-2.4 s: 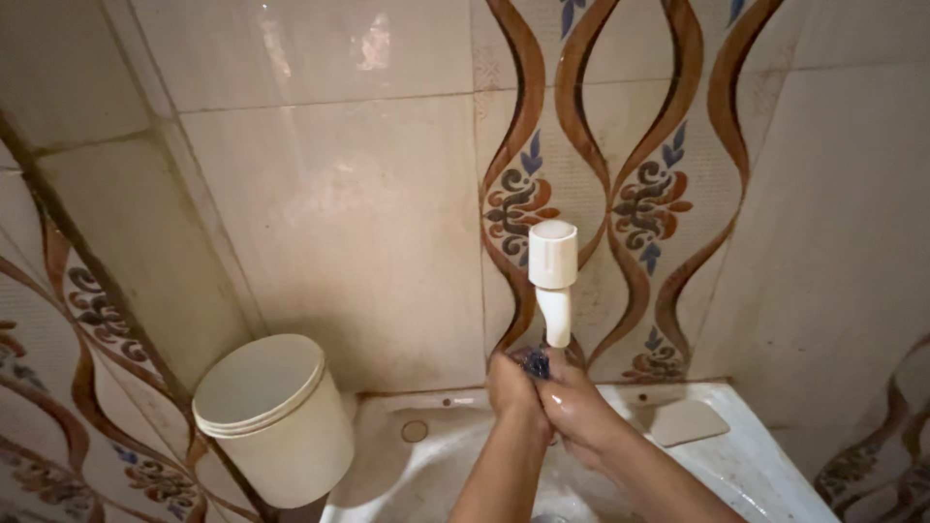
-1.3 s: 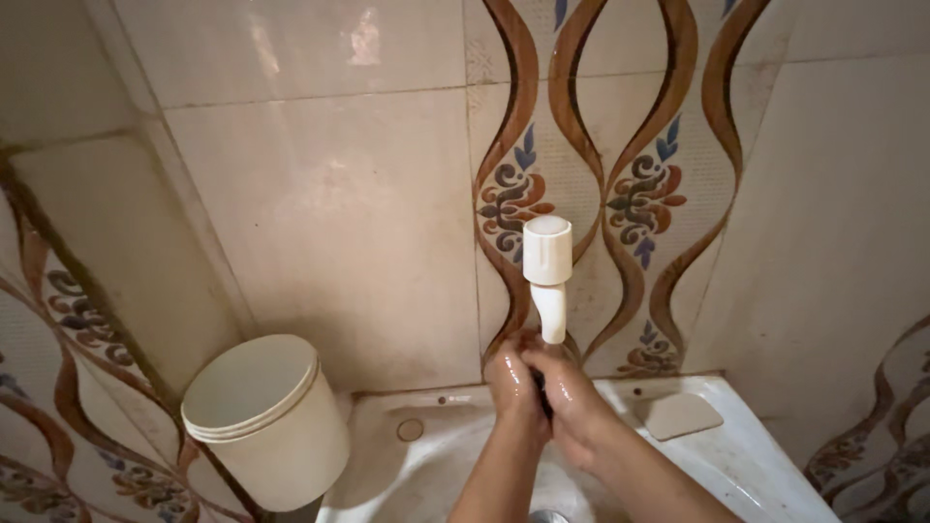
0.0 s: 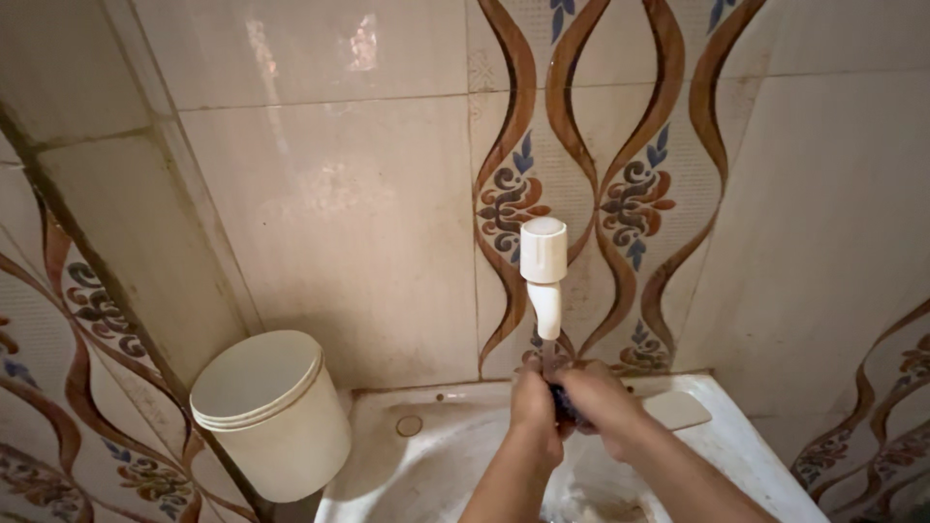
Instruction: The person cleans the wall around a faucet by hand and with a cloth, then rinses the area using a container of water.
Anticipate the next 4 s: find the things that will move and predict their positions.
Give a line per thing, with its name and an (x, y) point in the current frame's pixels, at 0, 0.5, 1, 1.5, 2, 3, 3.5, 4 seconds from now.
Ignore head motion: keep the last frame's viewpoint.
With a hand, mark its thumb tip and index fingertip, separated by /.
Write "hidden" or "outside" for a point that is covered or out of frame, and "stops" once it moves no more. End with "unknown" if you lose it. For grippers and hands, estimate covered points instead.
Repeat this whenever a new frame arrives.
white plastic container: (273, 417) (273, 417) (273, 417) (271, 412) (576, 496) (553, 480) (564, 452) (571, 446)
dark steel wool scrubber: (562, 402) (640, 386) (663, 402) stops
left hand: (536, 359)/(560, 370) (541, 383)/(551, 387) (541, 361)/(535, 385) (345, 393)/(321, 355) (553, 392)/(538, 392) (583, 443)/(559, 437) (583, 414)/(568, 405) (583, 434)/(578, 419)
right hand: (555, 370)/(549, 390) (639, 402)/(639, 377) (563, 392)/(550, 393) (545, 382)/(534, 381) (571, 371)/(562, 366) (572, 351)/(549, 360) (514, 256)/(532, 223) (535, 273)/(525, 241)

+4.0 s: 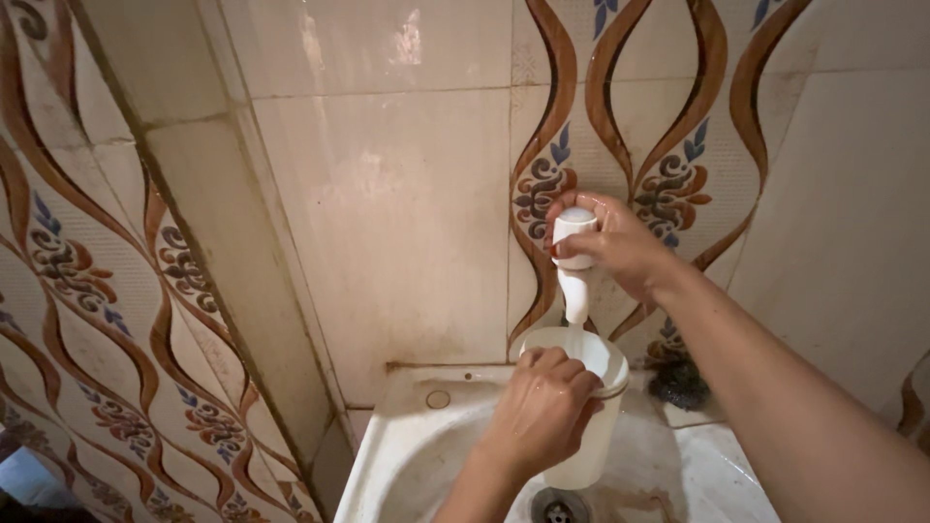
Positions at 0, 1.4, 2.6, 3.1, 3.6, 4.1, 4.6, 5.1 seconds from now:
white plastic container: (584, 414) (578, 455) (530, 433) (513, 450) (497, 468) (452, 431) (477, 449) (449, 431)
left hand: (598, 407)/(593, 393) (589, 434)/(576, 428) (462, 356)/(485, 367) (511, 379)/(527, 385) (527, 386)/(514, 411) (440, 350)/(436, 385) (536, 398)/(518, 400) (495, 344)/(473, 370)
right hand: (560, 253)/(552, 222) (553, 252)/(597, 216) (496, 398)/(525, 386) (514, 402)/(537, 412) (547, 389)/(523, 406) (508, 334)/(485, 335) (521, 362)/(502, 361) (508, 283)/(487, 280)

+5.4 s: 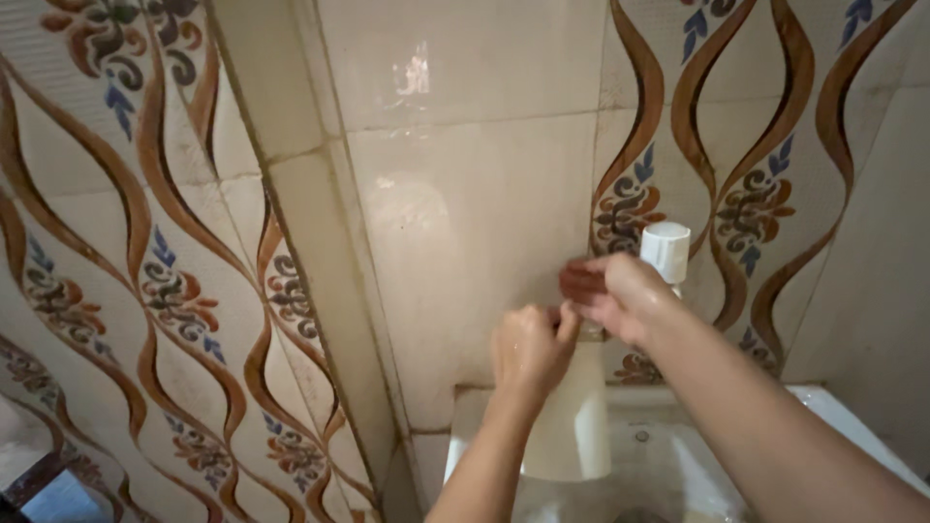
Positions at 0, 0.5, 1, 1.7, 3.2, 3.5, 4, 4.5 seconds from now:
white plastic container: (567, 410) (524, 410) (560, 434) (576, 386) (779, 226) (818, 194) (805, 174) (799, 182)
left hand: (572, 306)/(560, 328) (646, 439)/(623, 413) (559, 328)/(548, 351) (701, 394)/(678, 380) (644, 221)/(663, 219) (702, 235)/(670, 214) (695, 235)/(669, 219) (696, 246)/(661, 238)
right hand: (590, 261)/(565, 267) (597, 440)/(591, 395) (604, 199)/(584, 202) (676, 361)/(651, 346) (806, 147)/(786, 142) (775, 126)/(773, 118) (731, 104)/(731, 103) (709, 114)/(712, 112)

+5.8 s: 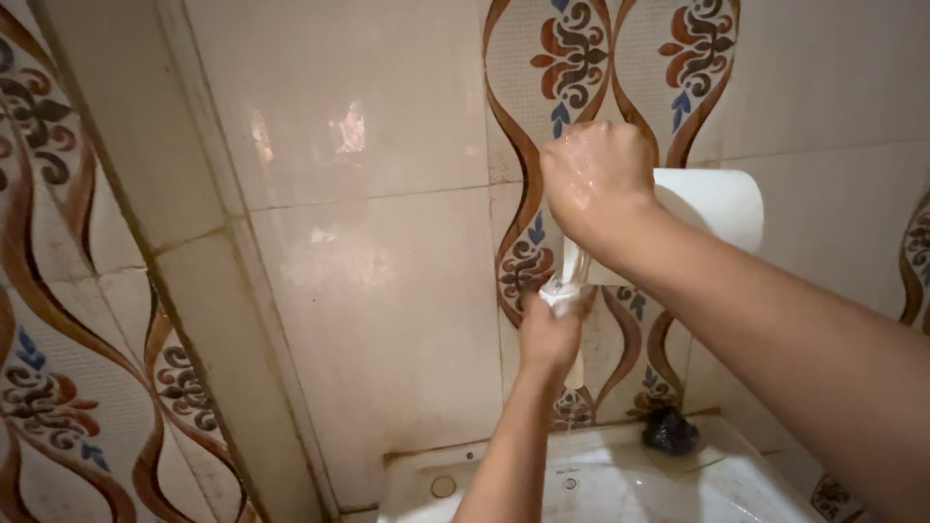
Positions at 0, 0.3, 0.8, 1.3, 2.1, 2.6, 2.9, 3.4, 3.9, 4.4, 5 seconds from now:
white plastic container: (668, 221) (661, 241) (674, 223) (680, 217) (679, 409) (576, 480) (604, 483) (602, 494) (566, 493) (574, 490) (655, 492)
white faucet knob: (559, 299) (559, 299) (559, 299) (559, 299) (568, 305) (553, 319) (546, 326) (550, 321) (554, 317) stops
left hand: (587, 304)/(554, 282) (585, 297)/(554, 283) (586, 290)/(559, 268) (581, 296)/(554, 276) (576, 315)/(571, 279) (573, 306)/(557, 306) (545, 301)/(554, 305) (548, 303)/(558, 314) (572, 301)/(569, 285) (542, 393)/(506, 376) (563, 516)/outside
right hand: (579, 179)/(582, 182) (581, 195)/(580, 195) (587, 185)/(589, 190) (578, 186)/(577, 192) (625, 327)/(628, 311) (567, 425)/(566, 431) (566, 407)/(581, 425) (571, 404)/(584, 418) (585, 435)/(577, 422) (588, 426)/(570, 425) (577, 434)/(575, 437)

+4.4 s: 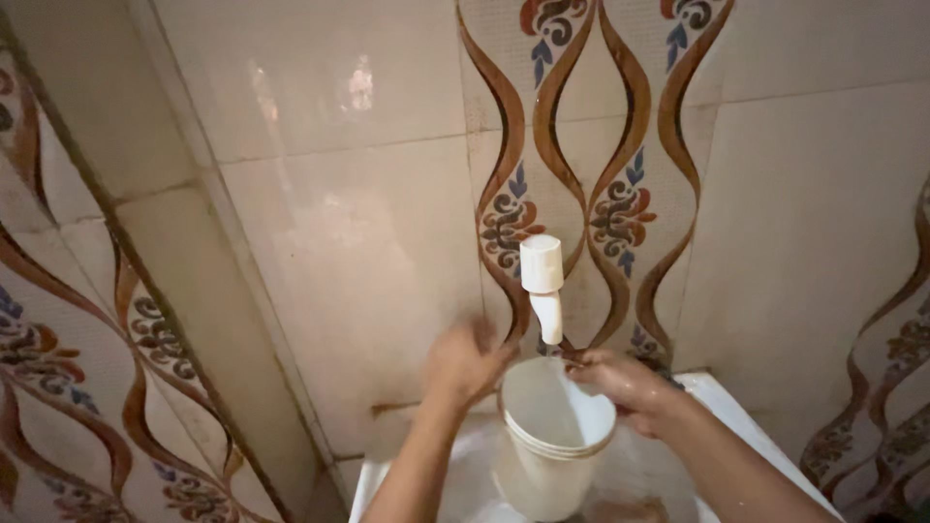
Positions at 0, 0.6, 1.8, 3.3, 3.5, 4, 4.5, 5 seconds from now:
white plastic container: (552, 436) (627, 436) (446, 413) outside outside (274, 508) (300, 503) (322, 475)
left hand: (521, 344)/(487, 328) (542, 459)/(555, 483) (417, 376)/(433, 349) (326, 436)/(315, 423) (329, 421)/(323, 414) (331, 415)/(323, 400) (313, 409)/(309, 399) (395, 374)/(380, 373)
right hand: (568, 375)/(551, 375) (553, 382)/(551, 386) (516, 359)/(490, 369) (358, 508)/(350, 438) (354, 511)/(354, 433) (368, 500)/(356, 444) (370, 479)/(360, 421) (415, 425)/(398, 427)

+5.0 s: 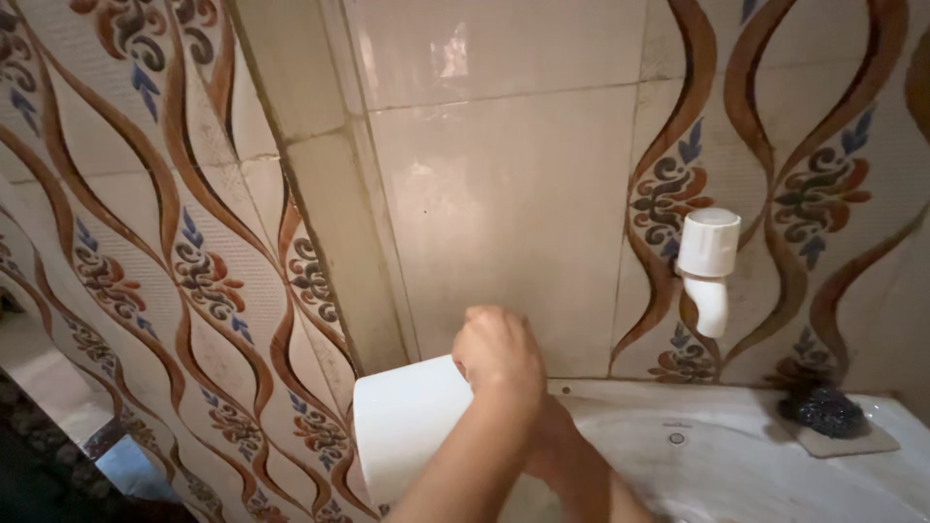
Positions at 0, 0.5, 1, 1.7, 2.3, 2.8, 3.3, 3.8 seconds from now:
white plastic container: (433, 436) (450, 434) (464, 403) (409, 430) (570, 441) (717, 425) (725, 443) (729, 440)
white faucet knob: (709, 241) (709, 241) (709, 241) (709, 241) (709, 241) (684, 252) (694, 254) (706, 257)
left hand: (513, 347)/(496, 343) (470, 345)/(464, 345) (458, 333)/(454, 328) (468, 334)/(458, 334) (544, 340)/(535, 355) (650, 358)/(650, 334) (661, 374)/(671, 351) (671, 380)/(683, 366)
right hand: (516, 403)/(498, 401) (554, 369)/(534, 366) (551, 287)/(546, 293) (548, 331)/(528, 337) (587, 334)/(599, 344) (658, 206)/(667, 243) (639, 227)/(666, 248) (670, 210)/(705, 235)

